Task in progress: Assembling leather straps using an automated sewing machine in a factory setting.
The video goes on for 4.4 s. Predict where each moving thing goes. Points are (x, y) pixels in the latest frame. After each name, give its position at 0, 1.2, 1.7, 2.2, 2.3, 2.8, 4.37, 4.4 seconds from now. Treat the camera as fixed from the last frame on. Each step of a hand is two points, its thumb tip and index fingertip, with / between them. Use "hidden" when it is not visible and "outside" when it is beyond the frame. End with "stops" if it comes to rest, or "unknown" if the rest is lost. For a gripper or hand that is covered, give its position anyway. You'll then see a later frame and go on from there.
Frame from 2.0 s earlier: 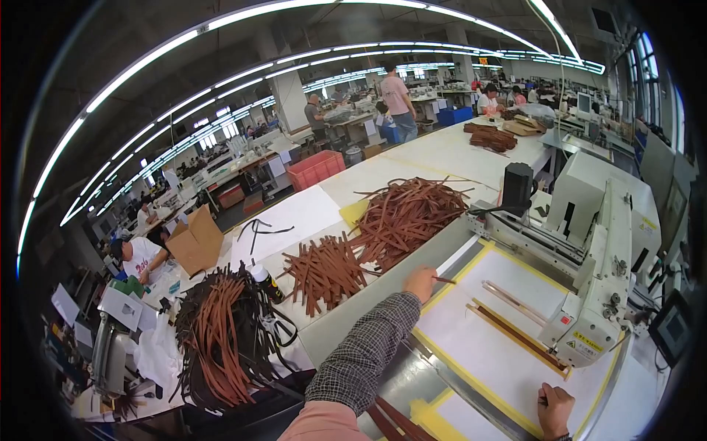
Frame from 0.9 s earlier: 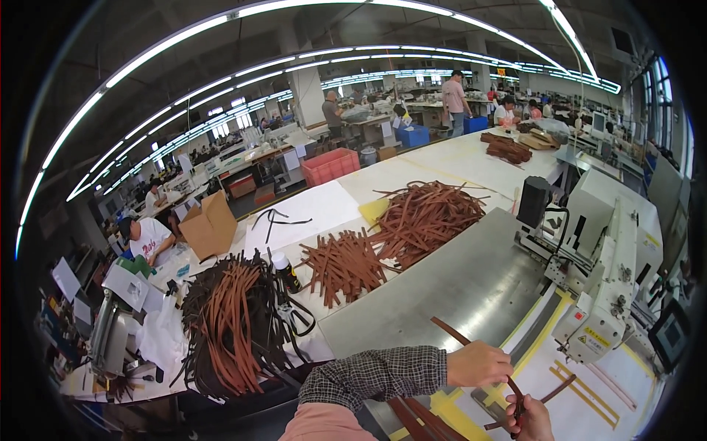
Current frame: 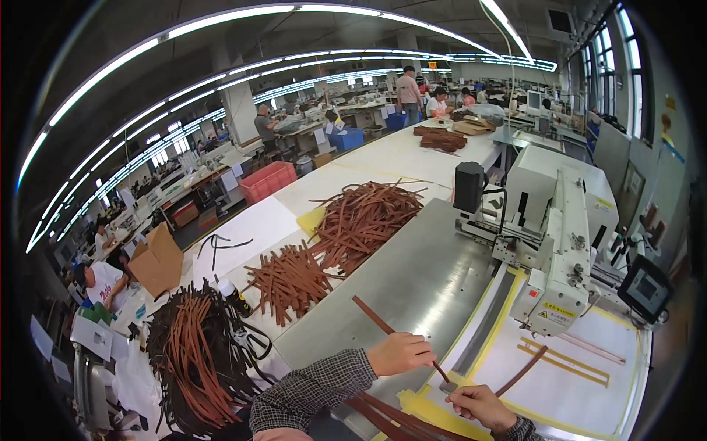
folded brown leather strap: (511, 383) (511, 378) (467, 334) stops
long brown leather strap: hidden outside outside (512, 416) (519, 415) (536, 396) (582, 395) (582, 396)
small black thread snips: hidden hidden hidden (537, 413) (554, 416) (618, 410) (520, 390) (520, 390)
left hand: (431, 365)/(429, 359) (476, 412)/(489, 392) (420, 329)/(426, 326) (465, 400)/(465, 400) (460, 389)/(460, 389) (442, 362)/(441, 366) (503, 385)/(503, 381) (502, 384)/(503, 381)
right hand: (453, 398)/(446, 404) outside outside (524, 418)/(517, 420) (539, 420)/(531, 423) (606, 412)/(611, 413) (510, 385)/(516, 382) (510, 385)/(516, 382)

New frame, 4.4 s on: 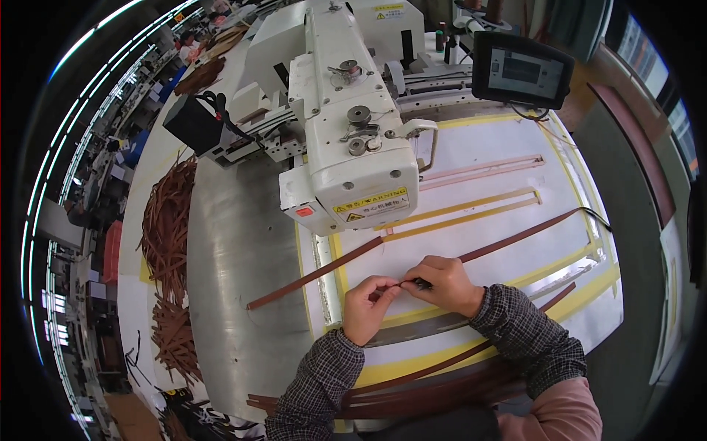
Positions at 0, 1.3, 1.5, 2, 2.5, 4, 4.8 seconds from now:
long brown leather strap: (510, 240) (513, 220) (515, 220) (514, 218) (518, 216) (432, 354) (429, 297)
small black thread snips: (422, 283) hidden hidden (429, 213) (427, 218) (437, 213) (432, 217)
left hand: (397, 289)/(395, 283) (386, 243)/(388, 233) (387, 243)/(390, 235) (389, 245)/(396, 230) stops
right hand: (405, 285)/(409, 280) (407, 220)/(416, 218) (403, 222)/(408, 214) (411, 224)/(418, 223) (417, 227)/(423, 220) (426, 219)/(439, 220) (419, 221)/(431, 223)

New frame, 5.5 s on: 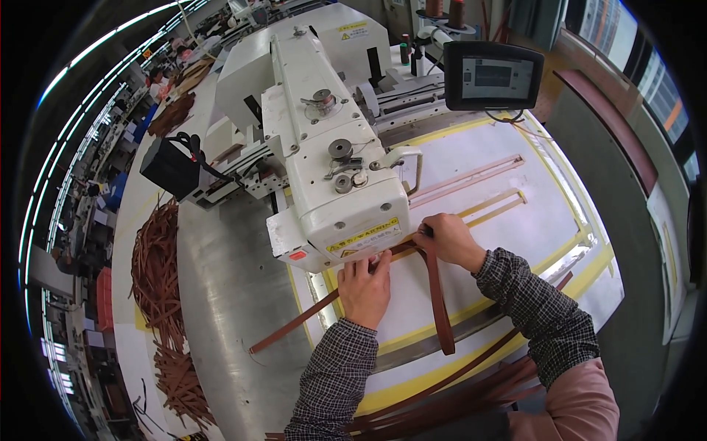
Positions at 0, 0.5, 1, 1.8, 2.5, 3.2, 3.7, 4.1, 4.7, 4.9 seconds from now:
long brown leather strap: (440, 303) (453, 271) (450, 224) (444, 227) (443, 228) (455, 217) (451, 217) (441, 222) (417, 229) (413, 231)
small black thread snips: (425, 230) (454, 218) (523, 194) hidden hidden hidden hidden hidden hidden hidden
left hand: (386, 270)/(387, 253) (384, 271)/(387, 254) (378, 272)/(381, 255) (377, 269)/(381, 252) (384, 266)/(388, 250) (380, 265)/(377, 253) (386, 268)/(383, 251) (369, 270)/(368, 253) (352, 271)/(350, 258) (367, 269)/(360, 255)
right hand: (415, 236)/(426, 236) (445, 229)/(455, 224) (512, 200)/(521, 194) (490, 220)/(502, 201) (452, 237)/(461, 218) (395, 264)/(394, 242) (395, 267)/(392, 245) (396, 262)/(400, 239) stops

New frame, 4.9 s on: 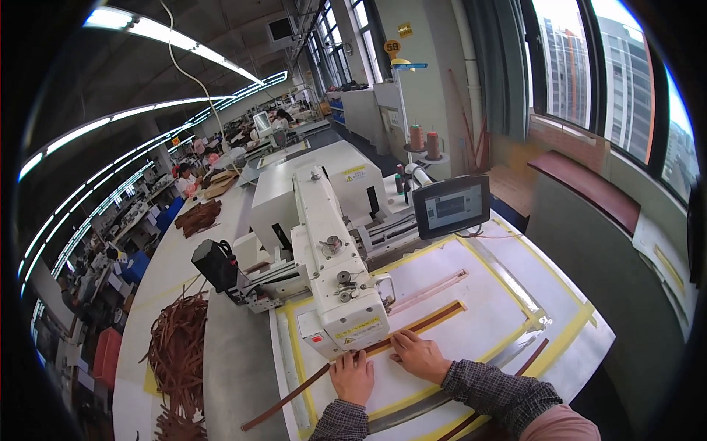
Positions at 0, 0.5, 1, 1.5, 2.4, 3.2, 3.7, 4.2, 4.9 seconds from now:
long brown leather strap: (404, 333) (390, 341) (373, 349) (358, 353) (333, 363) (325, 366) (343, 359) (344, 359) (352, 354)
left hand: (368, 364)/(362, 354) (362, 365)/(358, 355) (366, 362)/(362, 353) (370, 362)/(366, 353) (373, 363)/(368, 349) (368, 363)/(365, 349) (375, 362)/(371, 352) (393, 345)/(389, 340) (385, 349)/(381, 350)
right hand: (393, 356)/(395, 340) (397, 355)/(402, 338) (397, 356)/(401, 337) (396, 358)/(399, 338) (391, 363)/(391, 345) (384, 369)/(381, 350) (408, 347)/(405, 339) (405, 338)/(403, 323) (410, 325)/(413, 318)

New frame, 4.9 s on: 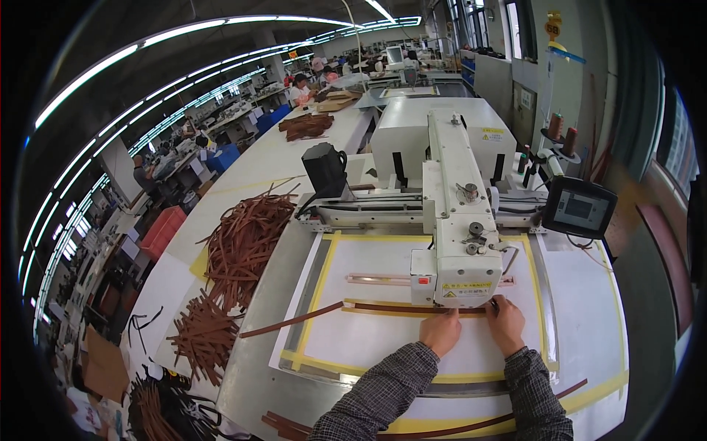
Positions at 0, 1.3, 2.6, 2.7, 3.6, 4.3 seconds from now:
long brown leather strap: (422, 310) (523, 292) (476, 314) (475, 315) (446, 316) (424, 314)
left hand: (456, 319)/(451, 318) (449, 333)/(449, 330) (440, 317)/(439, 306) (442, 318)/(440, 306) (439, 317)/(437, 305) (435, 322)/(437, 307)
right hand: (488, 305)/(493, 300) (469, 324)/(469, 308) (470, 325)/(476, 309) (469, 326)/(475, 310) (476, 322)/(484, 305) (475, 324)/(484, 307)

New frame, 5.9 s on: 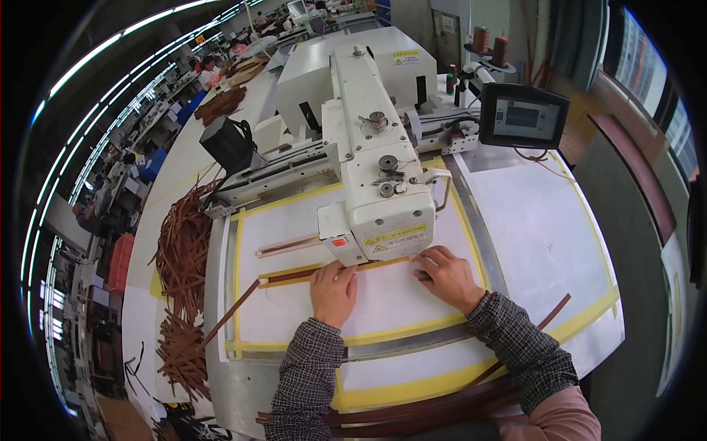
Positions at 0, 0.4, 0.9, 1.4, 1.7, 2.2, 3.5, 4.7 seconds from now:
folded brown leather strap: (230, 313) (262, 294) (207, 317) (300, 398) (283, 413) (263, 417) (302, 411) (443, 323)
long brown leather strap: (335, 268) (354, 294) (354, 294) (403, 332) (374, 335) (369, 333) (401, 306) (401, 306)
small black thread snips: (423, 276) (414, 293) (421, 284) (390, 330) (374, 361) hidden (386, 329) (476, 235)
left hand: (353, 278)/(355, 266) (261, 295)/(256, 288) (202, 320)/(202, 318) (313, 368)/(313, 357) (316, 365)/(317, 357) (304, 372)/(306, 364) (337, 370)/(337, 358) (410, 397)/(415, 376)
right hand: (418, 275)/(418, 259) (413, 292)/(408, 285) (410, 282)/(410, 274) (375, 309)/(359, 321) (353, 338)/(341, 354) (336, 358)/(329, 364) (359, 342)/(359, 339) (465, 218)/(458, 228)

